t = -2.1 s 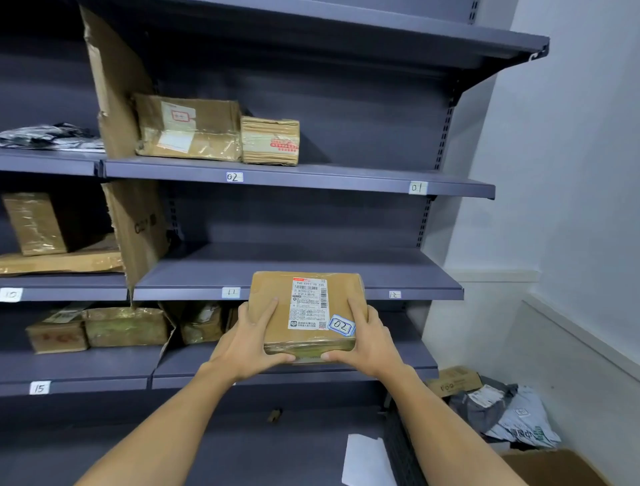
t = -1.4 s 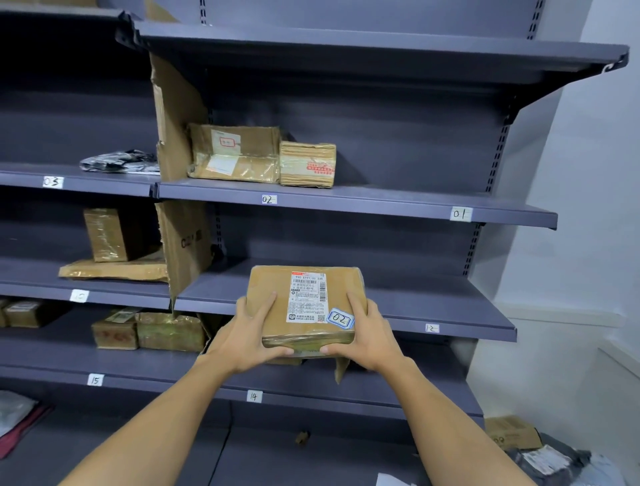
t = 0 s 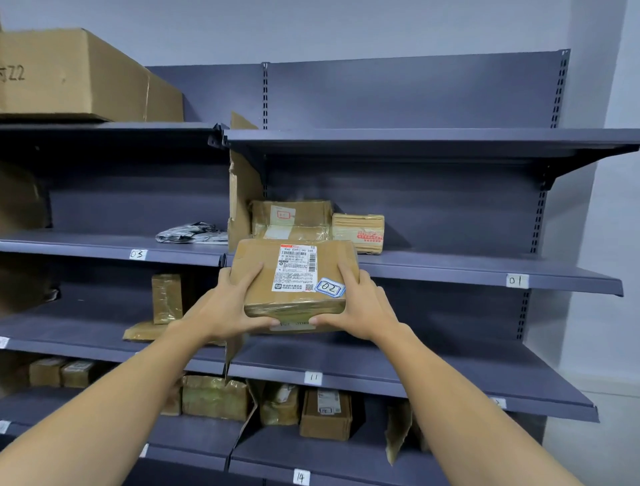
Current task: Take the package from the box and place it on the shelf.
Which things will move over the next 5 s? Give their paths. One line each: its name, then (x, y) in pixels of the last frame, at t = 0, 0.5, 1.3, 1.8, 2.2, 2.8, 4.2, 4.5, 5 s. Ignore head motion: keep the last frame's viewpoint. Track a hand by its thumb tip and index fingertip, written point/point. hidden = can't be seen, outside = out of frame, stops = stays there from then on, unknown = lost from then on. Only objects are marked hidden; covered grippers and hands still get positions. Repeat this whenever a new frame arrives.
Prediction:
taped brown cardboard parcel with yellow-white label: (294, 283) (287, 247) (276, 239) (276, 236) (277, 237) (276, 236) (275, 199) (288, 195) (286, 188)
left hand: (278, 324)/(260, 259) (273, 278)/(256, 230) (264, 248)/(249, 223) (264, 240)/(250, 222) (264, 241)/(251, 223) (264, 244)/(250, 224) (266, 201)/(254, 179) (278, 196)/(263, 178) (279, 191)/(265, 169)
right hand: (310, 321)/(338, 259) (300, 275)/(324, 230) (288, 247)/(312, 223) (290, 241)/(314, 227) (290, 242)/(315, 225) (291, 250)/(314, 221) (298, 211)/(325, 181) (307, 204)/(331, 175) (310, 193)/(326, 165)

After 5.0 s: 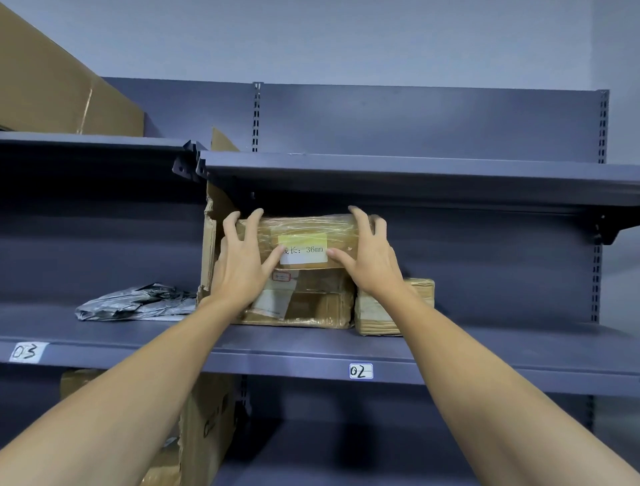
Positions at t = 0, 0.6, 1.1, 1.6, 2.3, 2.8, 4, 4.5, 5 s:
left hand: (282, 245)/(261, 211) (278, 256)/(263, 209) (274, 257)/(259, 215) (297, 292)/(296, 257) (364, 422)/(357, 360) outside outside outside outside
right hand: (329, 247)/(352, 207) (333, 248)/(343, 208) (323, 250)/(336, 209) (329, 272)/(334, 247) (383, 412)/(392, 359) outside unknown

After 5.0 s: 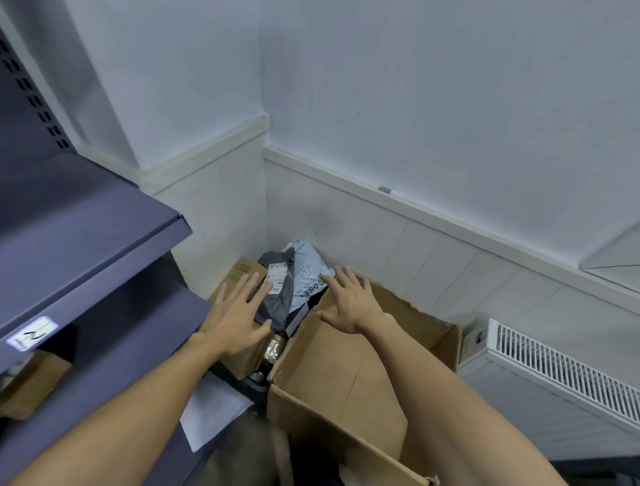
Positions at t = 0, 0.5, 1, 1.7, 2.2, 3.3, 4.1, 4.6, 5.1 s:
pale blue-white plastic mailer bag marked 04: (308, 273) (308, 273) (308, 273) (308, 273) (308, 273) (325, 279) (329, 264) (325, 257) (317, 249)
left hand: (273, 318)/(271, 277) (300, 293)/(292, 265) (288, 304)/(280, 282) (285, 292)/(280, 274) (283, 294)/(280, 275) (297, 293)/(294, 273) (313, 272)/(306, 249) (310, 264)/(301, 237) (296, 261)/(288, 231)
right hand: (318, 310)/(324, 272) (335, 288)/(337, 260) (320, 291)/(324, 266) (302, 291)/(305, 255) (298, 294)/(302, 256) (328, 292)/(338, 263) (337, 279)/(349, 244) (333, 273)/(345, 235) (326, 267)/(339, 229)

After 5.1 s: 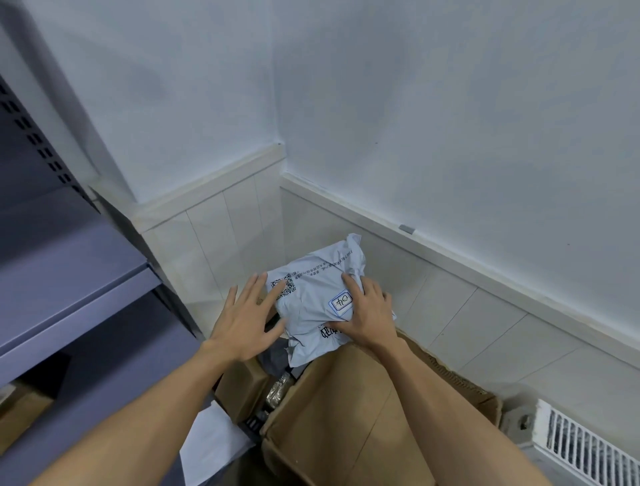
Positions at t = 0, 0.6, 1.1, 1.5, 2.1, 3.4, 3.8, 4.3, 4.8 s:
pale blue-white plastic mailer bag marked 04: (319, 296) (289, 326) (297, 334) (303, 364) (204, 476) hidden hidden hidden hidden
left hand: (285, 316)/(282, 278) (232, 370)/(238, 313) (248, 383)/(244, 322) (268, 434)/(252, 361) outside unknown
right hand: (324, 321)/(345, 275) (292, 362)/(325, 299) (304, 374)/(332, 300) (319, 403)/(338, 323) outside/(242, 397) unknown

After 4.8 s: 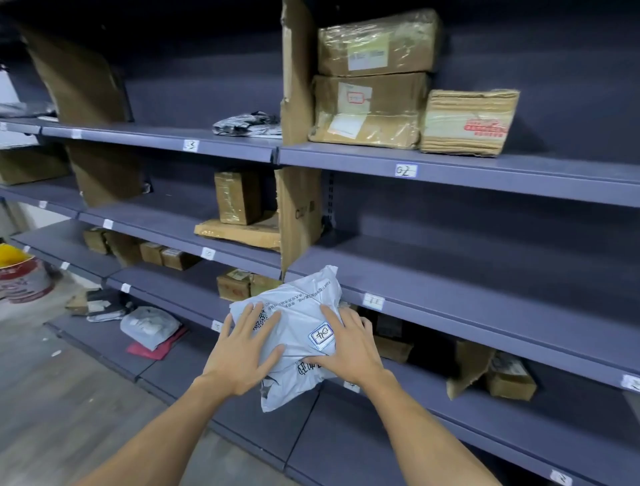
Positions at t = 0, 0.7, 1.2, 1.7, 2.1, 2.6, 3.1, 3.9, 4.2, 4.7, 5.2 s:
pale blue-white plastic mailer bag marked 04: (295, 335) (187, 296) (107, 289) (61, 268) (63, 239) (67, 215) (23, 174) (47, 119) (61, 111) (80, 111) (90, 114)
left hand: (281, 343)/(277, 307) (161, 304)/(163, 272) (62, 294)/(84, 265) (26, 274)/(43, 250) (31, 237)/(40, 222) (36, 214)/(50, 200) outside/(22, 160) (18, 124)/(37, 107) (34, 90)/(43, 75) (56, 91)/(60, 77) (53, 97)/(72, 91)
right hand: (301, 357)/(322, 304) (188, 317)/(219, 268) (102, 307)/(147, 261) (55, 282)/(96, 243) (59, 251)/(93, 218) (62, 225)/(99, 199) (14, 188)/(63, 163) (43, 125)/(76, 101) (55, 92)/(87, 98) (85, 100)/(103, 104) (90, 115)/(123, 109)

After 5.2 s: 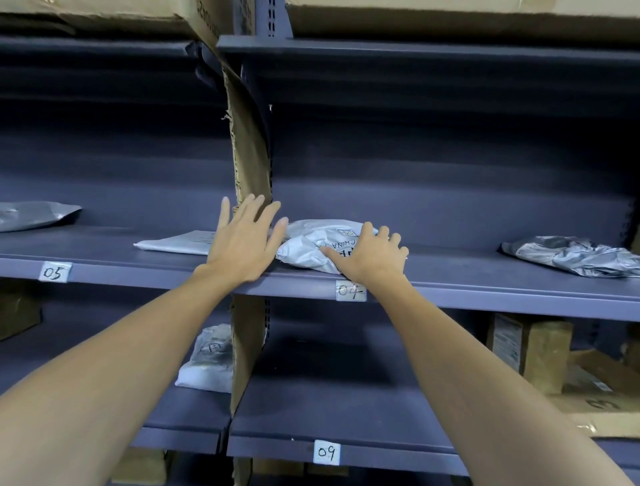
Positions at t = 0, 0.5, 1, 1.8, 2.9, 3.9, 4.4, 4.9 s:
pale blue-white plastic mailer bag marked 04: (325, 246) (322, 242) (318, 234) (311, 238) hidden hidden hidden hidden
left hand: (282, 221)/(273, 204) (287, 243)/(279, 214) (305, 249)/(306, 233) (311, 290)/(298, 274) outside outside outside outside
right hand: (322, 247)/(367, 234) (317, 253)/(339, 229) (311, 251)/(331, 228) (341, 252)/(355, 238) outside unknown

